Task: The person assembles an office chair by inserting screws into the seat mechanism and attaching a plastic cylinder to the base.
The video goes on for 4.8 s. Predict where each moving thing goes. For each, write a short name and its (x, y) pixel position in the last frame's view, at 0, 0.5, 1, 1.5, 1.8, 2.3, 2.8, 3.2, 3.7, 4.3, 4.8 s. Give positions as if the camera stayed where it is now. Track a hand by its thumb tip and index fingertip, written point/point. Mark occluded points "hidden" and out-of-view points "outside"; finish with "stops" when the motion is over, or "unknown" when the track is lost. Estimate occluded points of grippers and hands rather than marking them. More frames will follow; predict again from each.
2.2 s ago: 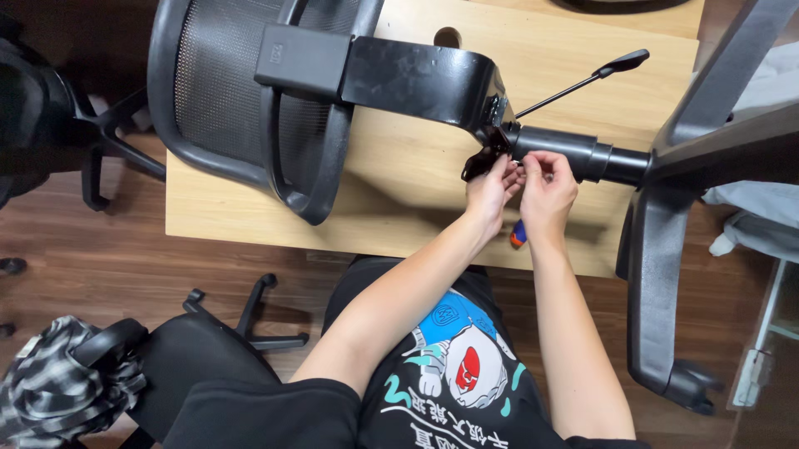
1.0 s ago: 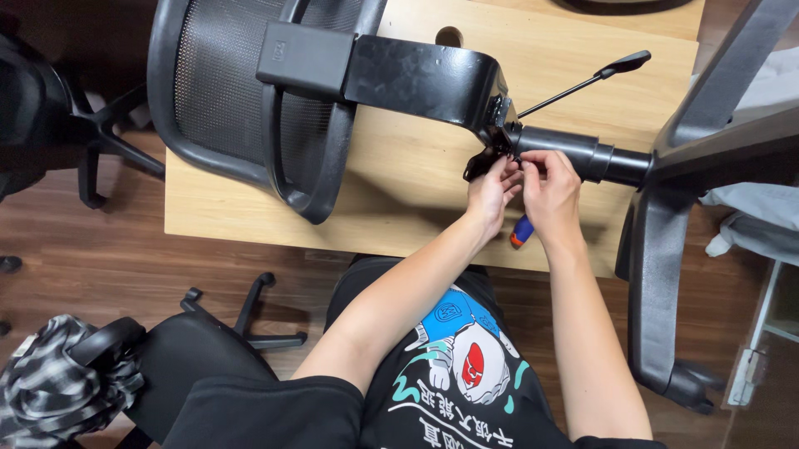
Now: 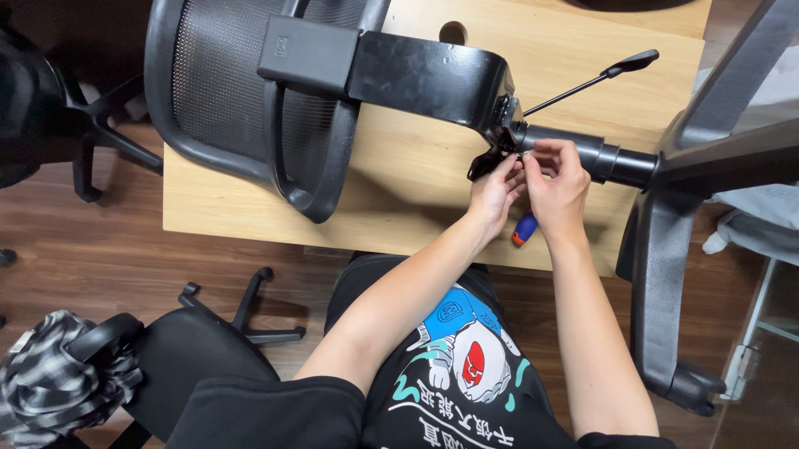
right hand: (528, 154)/(539, 144) (523, 150)/(540, 139) (527, 155)/(544, 147) (518, 162)/(529, 155) (518, 163)/(522, 152) (525, 162)/(525, 157) (525, 162)/(529, 161) (522, 164)/(527, 159) (531, 161)/(545, 150) (526, 160)/(537, 149) (522, 163)/(531, 155)

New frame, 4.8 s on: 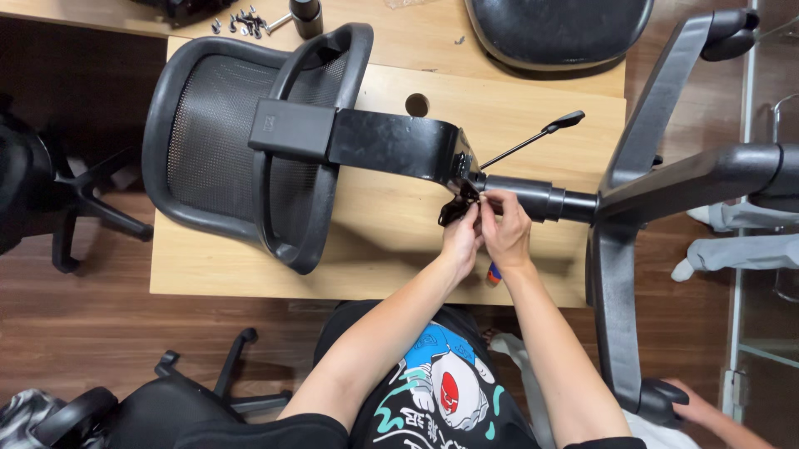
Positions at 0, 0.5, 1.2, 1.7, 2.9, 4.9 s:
small thin metal retaining clip: (481, 196) (505, 189) (510, 205) (487, 188) hidden hidden
left hand: (474, 203)/(483, 201) (472, 205)/(491, 219) (412, 192)/(459, 206) (517, 147)/(513, 116) (492, 131)/(487, 128) (453, 141)/(444, 149)
right hand: (484, 198)/(492, 191) (495, 196)/(501, 191) (515, 208)/(520, 198) (489, 190)/(490, 187) (492, 193)/(496, 190) (495, 185)/(498, 182)

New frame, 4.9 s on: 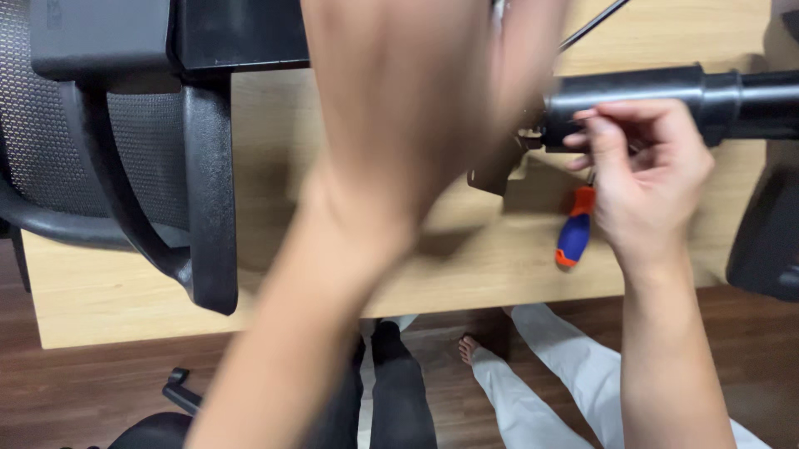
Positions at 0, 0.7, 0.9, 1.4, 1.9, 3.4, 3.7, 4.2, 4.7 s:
small thin metal retaining clip: hidden (573, 135) (571, 139) (586, 144) (592, 163) hidden hidden hidden hidden
left hand: (511, 13)/(487, 41) (540, 147)/(512, 153) (541, 154)/(511, 156) (535, 210)/(551, 207) (522, 153)/(537, 153) (592, 183)/(612, 179) (586, 181)/(601, 165) (591, 178)/(600, 174) (593, 176)/(608, 162)
right hand: (598, 118)/(605, 109) (595, 127)/(605, 126) (592, 129)/(602, 133) (611, 143)/(622, 144) (613, 169)/(621, 171) (642, 169)/(643, 163) (639, 161)/(637, 153) (632, 169)/(629, 173) (627, 158)/(628, 163)

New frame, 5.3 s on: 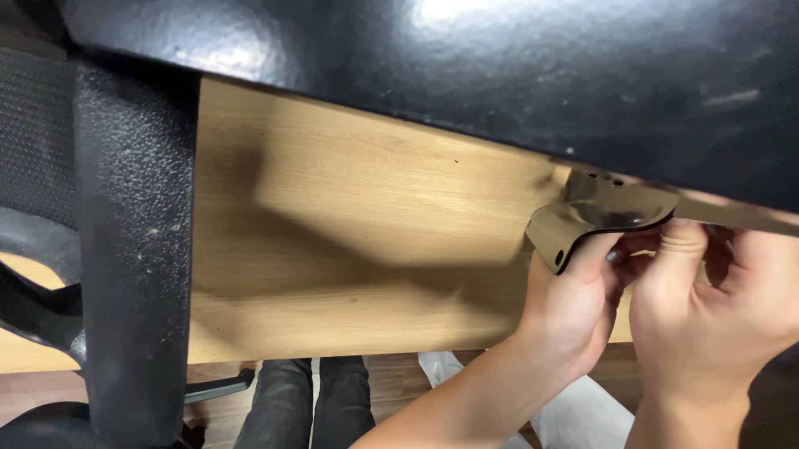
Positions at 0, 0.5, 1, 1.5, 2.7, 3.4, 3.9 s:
left hand: (625, 216)/(638, 200) (608, 219)/(641, 226) (619, 224)/(651, 234) (588, 271)/(594, 263) (328, 423)/(336, 409) (577, 89)/(567, 81) (547, 123)/(553, 116)
right hand: (680, 203)/(679, 206) (675, 208)/(662, 217) (720, 236)/(667, 227) (709, 261)/(678, 251) (629, 283)/(627, 278) (536, 247)/(527, 226) (523, 205)/(519, 196)

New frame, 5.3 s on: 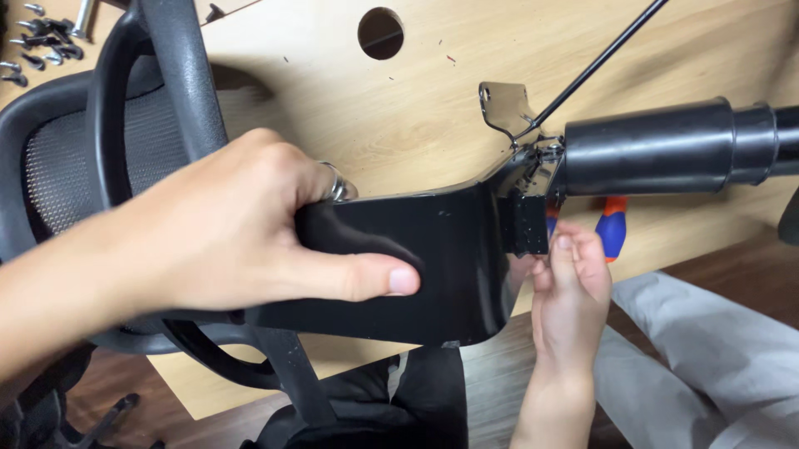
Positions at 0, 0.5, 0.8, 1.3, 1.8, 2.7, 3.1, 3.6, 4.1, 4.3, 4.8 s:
left hand: (389, 298)/(287, 270) (460, 307)/(321, 261) (454, 319)/(316, 271) (455, 313)/(325, 265) (435, 293)/(306, 256) (437, 302)/(282, 247) (463, 305)/(327, 264) (379, 276)/(296, 236) (318, 232)/(263, 190) (325, 159)/(266, 136) (292, 120)/(268, 110)
right hand: (564, 238)/(557, 229) (538, 225)/(545, 218) (529, 217)/(567, 212) (537, 216)/(562, 210) (570, 208)/(570, 225) (631, 250)/(624, 234) (634, 201)/(639, 196) (666, 193)/(671, 190) (683, 235)/(687, 235) (672, 158)/(677, 157) (633, 203)/(643, 198)

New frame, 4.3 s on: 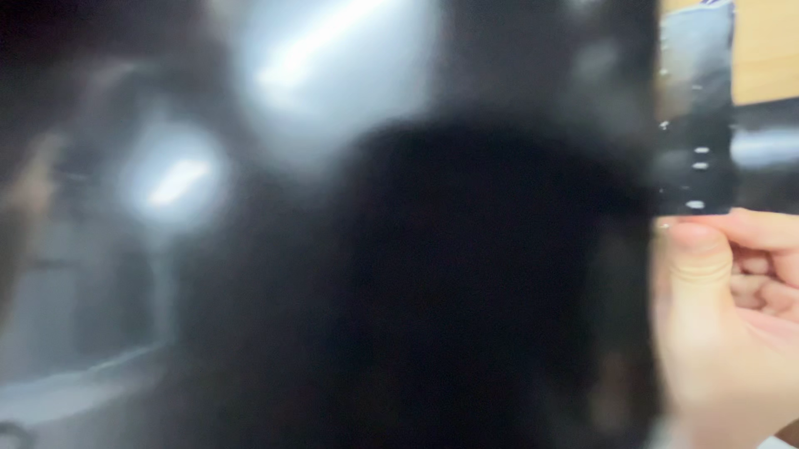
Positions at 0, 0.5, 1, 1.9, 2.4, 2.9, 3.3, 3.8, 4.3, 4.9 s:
small thin metal retaining clip: hidden (617, 272) (606, 290) (620, 291) hidden hidden hidden hidden hidden hidden
left hand: (328, 157)/(275, 127) (308, 125)/(288, 116) (316, 129)/(282, 97) outside (665, 424)/(667, 349) (651, 344)/(648, 290) (655, 361)/(669, 302) (649, 356)/(663, 293) (646, 352)/(662, 295) (653, 358)/(660, 298)
right hand: (697, 234)/(702, 237) (654, 269)/(665, 266) (628, 296)/(639, 268) (661, 306)/(630, 283) (658, 292)/(627, 280) (642, 271)/(613, 269) (617, 285)/(602, 275) (604, 310)/(600, 290) (596, 280)/(605, 267) (594, 296)/(602, 284)

